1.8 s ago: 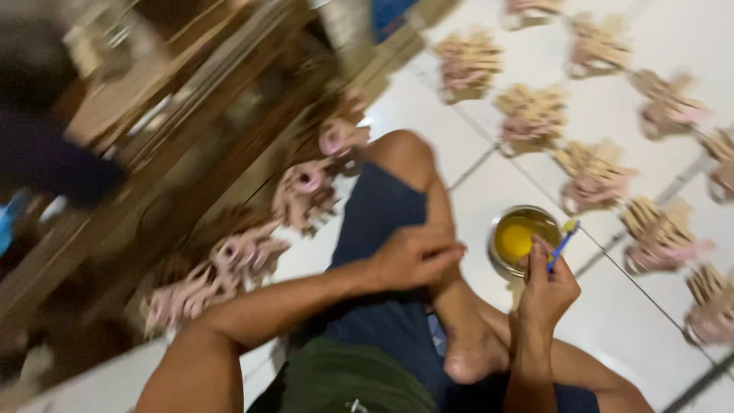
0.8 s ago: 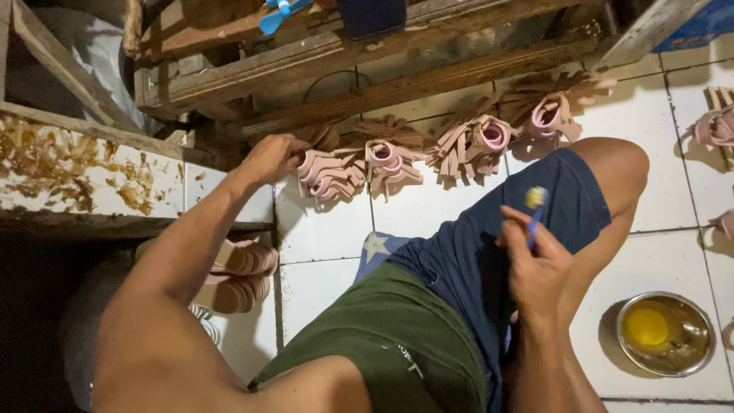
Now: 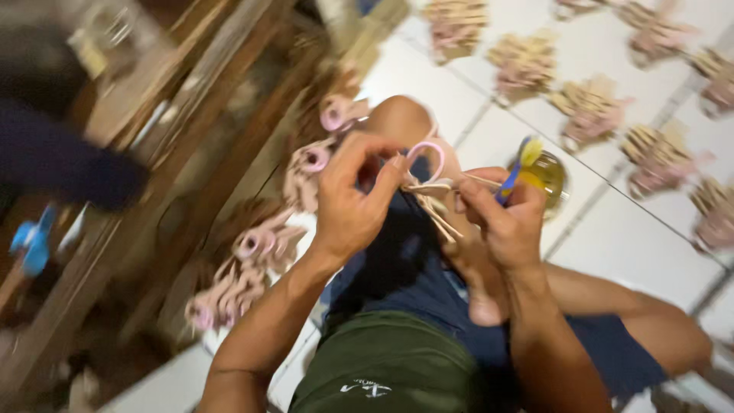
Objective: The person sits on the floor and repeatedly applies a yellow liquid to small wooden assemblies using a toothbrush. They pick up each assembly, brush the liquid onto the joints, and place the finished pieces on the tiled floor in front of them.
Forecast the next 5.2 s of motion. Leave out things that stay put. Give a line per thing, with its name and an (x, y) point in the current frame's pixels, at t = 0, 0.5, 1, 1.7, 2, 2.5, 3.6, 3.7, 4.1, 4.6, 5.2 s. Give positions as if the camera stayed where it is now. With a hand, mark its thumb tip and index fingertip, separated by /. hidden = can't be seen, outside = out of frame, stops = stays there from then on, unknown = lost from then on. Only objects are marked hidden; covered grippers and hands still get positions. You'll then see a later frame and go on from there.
blue and yellow toothbrush: (514, 176) (568, 193) (609, 209) (631, 200) (644, 214) (713, 249) (678, 255) (701, 258) (725, 249) (649, 227) (628, 213)
pink and tan strappy sandal upper bundle: (434, 184) (590, 153) (597, 169) (598, 192) (606, 195) (640, 209) (598, 211) (612, 209) (613, 173) (583, 214) (605, 233)
left hand: (404, 165)/(399, 156) (545, 160)/(536, 176) (554, 164)/(552, 175) (563, 215)/(570, 195) (568, 219)/(576, 201) (528, 199)/(547, 183) (551, 215)/(552, 179) (546, 209)/(549, 164) (529, 209)/(541, 177) (535, 208)/(549, 184) (540, 235)/(542, 233)
right hand: (467, 185)/(464, 180) (561, 192)/(571, 160) (564, 201)/(587, 184) (566, 202)/(584, 190) (584, 215)/(588, 207) (617, 226)/(627, 219) (582, 229)/(590, 222) (597, 228)/(605, 219) (674, 223)/(684, 180) (575, 215)/(576, 211) (574, 215)/(578, 207)

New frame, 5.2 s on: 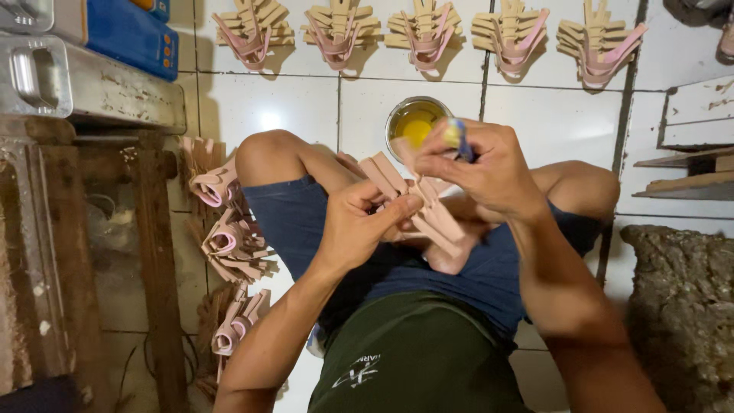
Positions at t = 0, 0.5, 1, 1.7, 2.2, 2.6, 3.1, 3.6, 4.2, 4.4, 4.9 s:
blue and yellow toothbrush: (459, 140) (490, 123) (483, 118) (499, 109) (475, 137) (475, 134) (475, 128) (505, 117) (519, 131) (514, 134) (434, 140)
pink and tan strappy sandal upper bundle: (419, 201) (427, 174) (419, 173) (421, 169) (413, 178) (412, 177) (412, 173) (425, 170) (409, 168) (406, 173) (363, 178)
left hand: (411, 198)/(414, 192) (415, 181)/(421, 164) (422, 187)/(412, 158) (405, 176)/(408, 163) (424, 185)/(419, 169) (422, 187)/(419, 170) (406, 184)/(397, 151) (396, 217)/(409, 199) (377, 178)/(375, 150) (390, 179)/(381, 150) (339, 168)/(335, 151)
right hand: (421, 168)/(420, 159) (450, 158)/(449, 158) (443, 151)/(444, 156) (446, 145)/(446, 150) (434, 164)/(437, 168) (434, 161)/(434, 161) (435, 155)/(438, 160) (459, 152)/(455, 159) (455, 153)/(453, 148) (455, 157)/(453, 150) (435, 143)/(433, 133)

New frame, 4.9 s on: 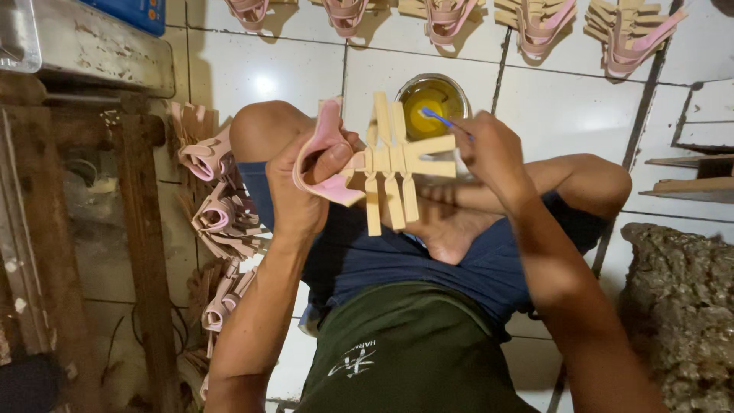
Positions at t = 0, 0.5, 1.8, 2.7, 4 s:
blue and yellow toothbrush: (445, 122) (518, 117) (577, 99) (505, 139) (523, 165)
pink and tan strappy sandal upper bundle: (369, 161) (342, 154) (411, 199) (434, 215) (413, 224)
left hand: (344, 149)/(341, 129) (309, 139)/(308, 116) (407, 180)/(418, 134) (435, 234)/(464, 199) (409, 250)/(451, 204)
right hand: (447, 125)/(445, 114) (530, 116)/(535, 124) (582, 132)/(575, 110) (471, 174)/(487, 119) (539, 178)/(535, 160)

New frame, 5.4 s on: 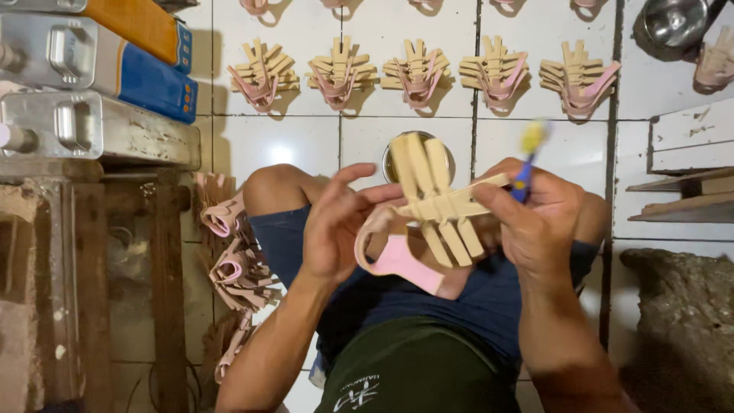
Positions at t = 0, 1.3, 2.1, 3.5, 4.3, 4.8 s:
blue and yellow toothbrush: (526, 166) (478, 190) (481, 192) (451, 166) (476, 182) (527, 151)
pink and tan strappy sandal upper bundle: (424, 212) (405, 229) (390, 204) (359, 200) (379, 183) (379, 186)
left hand: (355, 201)/(371, 173) (413, 224)/(429, 188) (384, 190)/(397, 160) (367, 202)/(386, 188) (389, 183)/(406, 175) (406, 203)/(409, 180)
right hand: (479, 186)/(482, 178) (502, 200)/(493, 180) (500, 213)/(490, 189) (453, 170)/(450, 157) (493, 197)/(490, 178) (531, 180)/(528, 166)

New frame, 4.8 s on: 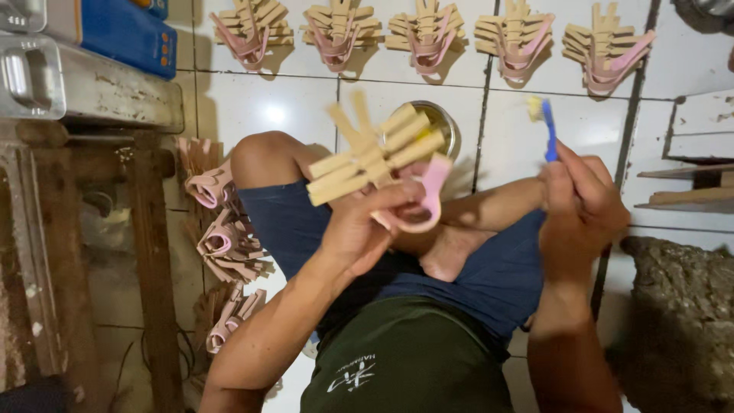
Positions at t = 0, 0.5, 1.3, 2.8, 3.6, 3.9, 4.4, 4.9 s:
blue and yellow toothbrush: (550, 132) (472, 181) (445, 227) outside (454, 108) (458, 114) (469, 107) (412, 156)
pink and tan strappy sandal upper bundle: (381, 163) (356, 160) (408, 146) outside stops
pink and tan strappy sandal upper bundle: hidden hidden hidden hidden outside outside outside (345, 191)
left hand: (411, 186)/(416, 160) (411, 183)/(392, 180) (427, 140)/(441, 147) (447, 232)/(452, 212) (177, 307)/(171, 299) (175, 409)/(172, 400) (170, 410)/(167, 410) (321, 168)/(331, 164)
right hand: (551, 165)/(550, 150) (493, 201)/(486, 183) (448, 222)/(453, 191) outside (426, 111)/(423, 111) (433, 117)/(425, 117) (438, 110)/(432, 111) (375, 177)/(372, 159)

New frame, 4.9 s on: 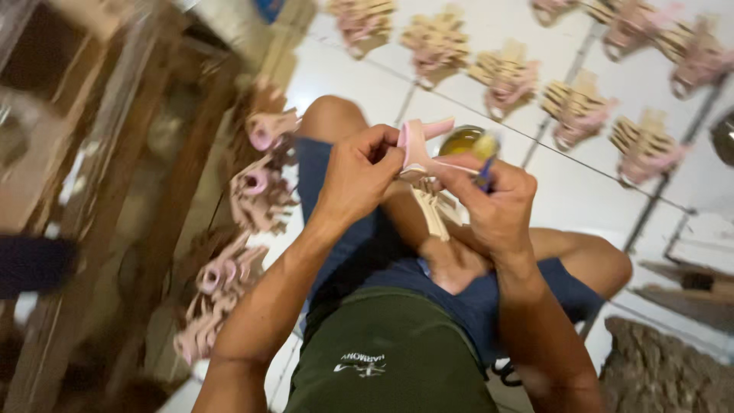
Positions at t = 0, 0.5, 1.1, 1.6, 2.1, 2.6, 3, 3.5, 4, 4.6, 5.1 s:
blue and yellow toothbrush: (486, 164) (562, 162) (469, 215) (530, 158) (559, 151) (646, 173) (640, 185) (631, 195) (620, 196) (604, 194) (610, 187)
pink and tan strappy sandal upper bundle: (424, 170) (493, 165) (484, 147) (487, 157) (496, 174) (516, 172) (523, 178) (512, 182) (504, 186) (490, 189) (502, 200)
left hand: (406, 146)/(412, 146) (477, 155)/(477, 172) (468, 120)/(470, 127) (476, 150)/(481, 141) (500, 188)/(503, 170) (505, 192)/(513, 170) (452, 166)/(474, 162) (489, 176)/(496, 152) (486, 178)/(488, 155) (468, 183)/(473, 160) (464, 212)/(485, 200)
right hand: (448, 169)/(449, 155) (510, 163)/(510, 154) (478, 194)/(485, 182) (491, 173)/(504, 158) (508, 176)/(521, 165) (576, 167)/(573, 151) (553, 185)/(557, 183) (543, 189)/(549, 178) (534, 192)/(538, 180) (528, 196)/(531, 188) (593, 191)/(543, 189)

